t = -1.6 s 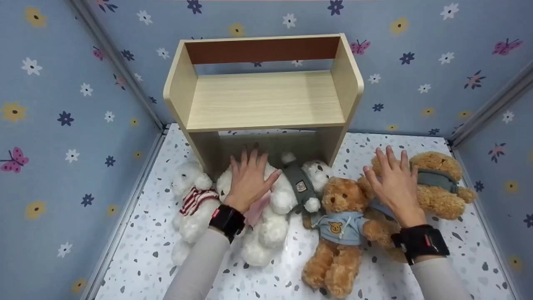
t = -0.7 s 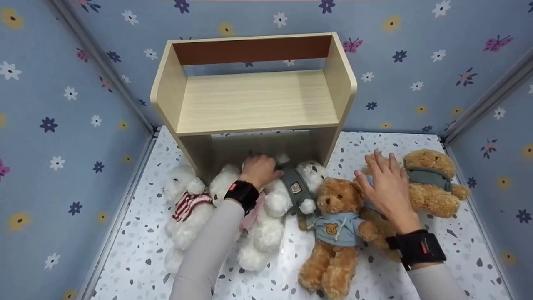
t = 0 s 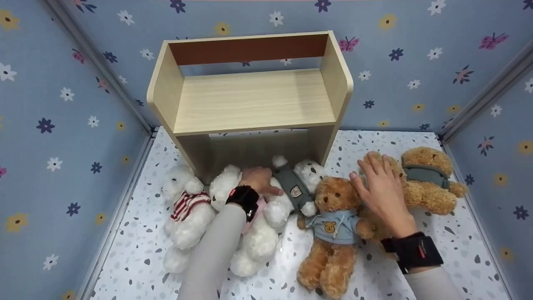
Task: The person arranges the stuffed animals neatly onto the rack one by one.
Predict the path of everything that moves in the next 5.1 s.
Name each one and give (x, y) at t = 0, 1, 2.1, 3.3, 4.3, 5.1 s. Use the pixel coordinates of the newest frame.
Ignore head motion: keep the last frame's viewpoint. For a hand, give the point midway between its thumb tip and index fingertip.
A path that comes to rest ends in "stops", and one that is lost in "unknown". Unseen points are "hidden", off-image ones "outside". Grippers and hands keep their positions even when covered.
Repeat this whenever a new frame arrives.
white teddy bear in dark green sweater: (292, 188) (290, 182) (282, 167) (284, 168) (288, 149) (294, 142)
left hand: (268, 187) (264, 182) (262, 180) (272, 174) (275, 152) (276, 147)
right hand: (349, 164) (304, 188) (283, 173) (296, 170) (306, 200) (308, 201)

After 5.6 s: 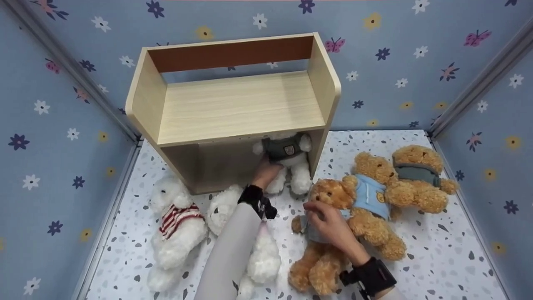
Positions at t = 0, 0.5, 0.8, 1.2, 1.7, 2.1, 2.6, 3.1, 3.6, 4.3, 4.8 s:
white teddy bear in dark green sweater: (283, 152) (279, 180) stops
brown teddy bear in light blue hoodie: (323, 228) (323, 228) (323, 228) (323, 228) (323, 228) (323, 228) (323, 228) (323, 228) (328, 235) (331, 243) (330, 240)
light wooden two-tier rack: (240, 113) (240, 113) (240, 113) (242, 114) (246, 117) (258, 121) stops
left hand: (272, 154) (263, 160) (257, 169) (252, 178) (251, 183) (251, 185) (253, 187) (256, 191) (253, 191) (260, 191) (287, 192)
right hand: (300, 205) (306, 190) (318, 152) (313, 138) (319, 145) (330, 152) (339, 163) (342, 178) (342, 177) (354, 184) (347, 186)

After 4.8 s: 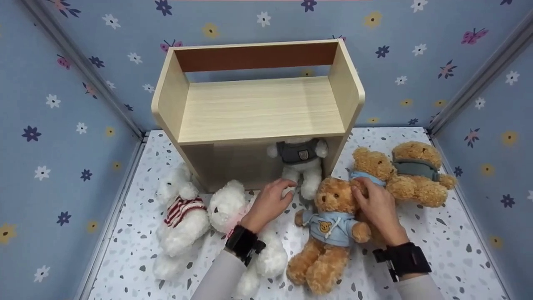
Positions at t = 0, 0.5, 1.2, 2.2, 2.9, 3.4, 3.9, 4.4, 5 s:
brown teddy bear in light blue hoodie: (331, 227) (329, 227) (331, 231) (305, 202) (288, 200) (269, 189) (261, 173) (257, 165) (250, 164)
left hand: (289, 184) (293, 188) (285, 185) (283, 188) (272, 189) (250, 183) (234, 171) (247, 170) (230, 171)
right hand: (347, 179) (339, 181) (334, 193) (318, 168) (302, 163) (281, 181) (275, 166) (272, 159) (273, 168)

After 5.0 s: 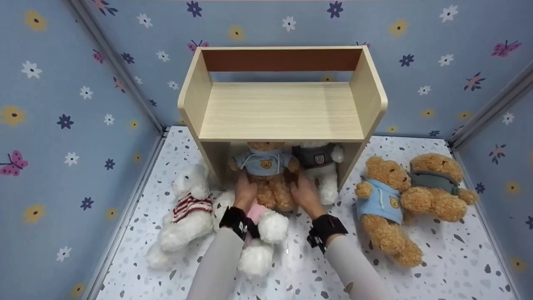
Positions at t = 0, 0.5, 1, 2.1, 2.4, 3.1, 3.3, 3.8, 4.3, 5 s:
brown teddy bear in light blue hoodie: (266, 164) (268, 163) (270, 163) (285, 152) (286, 149) (281, 153) (281, 153) (283, 153) (283, 155) (279, 158)
left hand: (245, 170) (245, 171) (247, 170) (255, 158) (262, 158) (265, 162) (266, 163) (264, 160) (259, 163) (259, 168)
right hand: (287, 171) (293, 177) (296, 180) (305, 178) (303, 176) (299, 178) (297, 179) (298, 181) (303, 178) (291, 188)

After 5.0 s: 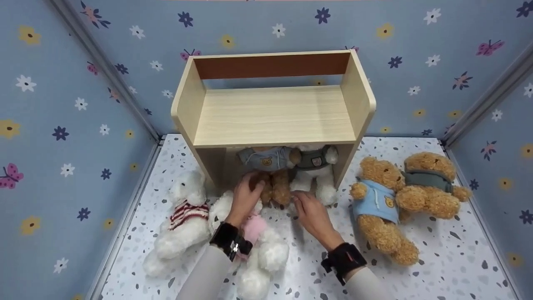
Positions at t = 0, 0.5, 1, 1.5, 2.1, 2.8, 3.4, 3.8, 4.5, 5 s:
white teddy bear in pink shirt: (252, 229) (252, 229) (253, 231) (254, 234) (269, 236) (286, 213) (282, 199) (272, 198) (260, 201) (245, 199)
left hand: (255, 173) (248, 173) (247, 175) (251, 173) (244, 170) (240, 174) (255, 192) (263, 193) (256, 194) (237, 193)
right hand: (287, 192) (257, 209) (251, 222) (256, 229) (279, 227) (296, 203) (299, 193) (286, 192) (273, 194) (273, 194)

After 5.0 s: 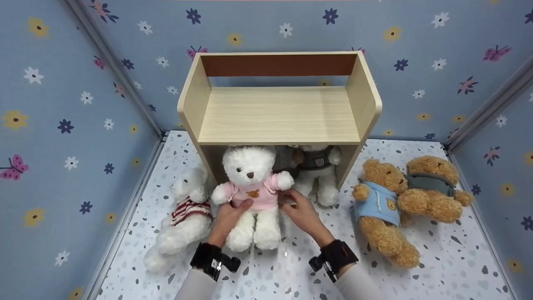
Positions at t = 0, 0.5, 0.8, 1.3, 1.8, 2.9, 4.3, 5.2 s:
white teddy bear in pink shirt: (254, 195) (242, 193) (240, 194) (240, 191) (246, 176) (246, 166) (242, 165) (241, 163)
left hand: (239, 191) (227, 190) (226, 192) (225, 188) (233, 174) (232, 165) (247, 171) (245, 175)
right hand: (275, 193) (268, 188) (262, 189) (268, 184) (275, 185) (276, 186) (276, 189) (270, 190)

